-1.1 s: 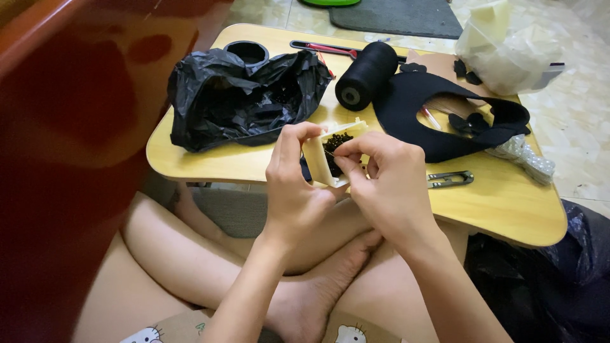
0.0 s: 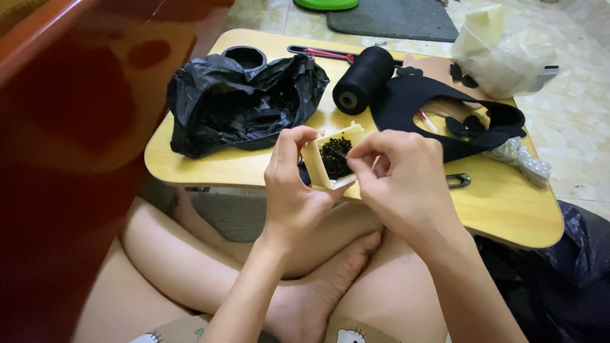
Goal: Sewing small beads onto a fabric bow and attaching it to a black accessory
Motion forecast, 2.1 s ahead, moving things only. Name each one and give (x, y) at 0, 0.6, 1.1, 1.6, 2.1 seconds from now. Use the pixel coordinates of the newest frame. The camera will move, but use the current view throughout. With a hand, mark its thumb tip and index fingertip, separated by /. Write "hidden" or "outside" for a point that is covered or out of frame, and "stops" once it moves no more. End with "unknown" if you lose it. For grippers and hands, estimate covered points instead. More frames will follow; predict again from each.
right hand: (360, 166)/(351, 162) (348, 168)/(338, 162) (342, 171)/(334, 161) (349, 170)/(339, 164) (350, 171)/(340, 166)

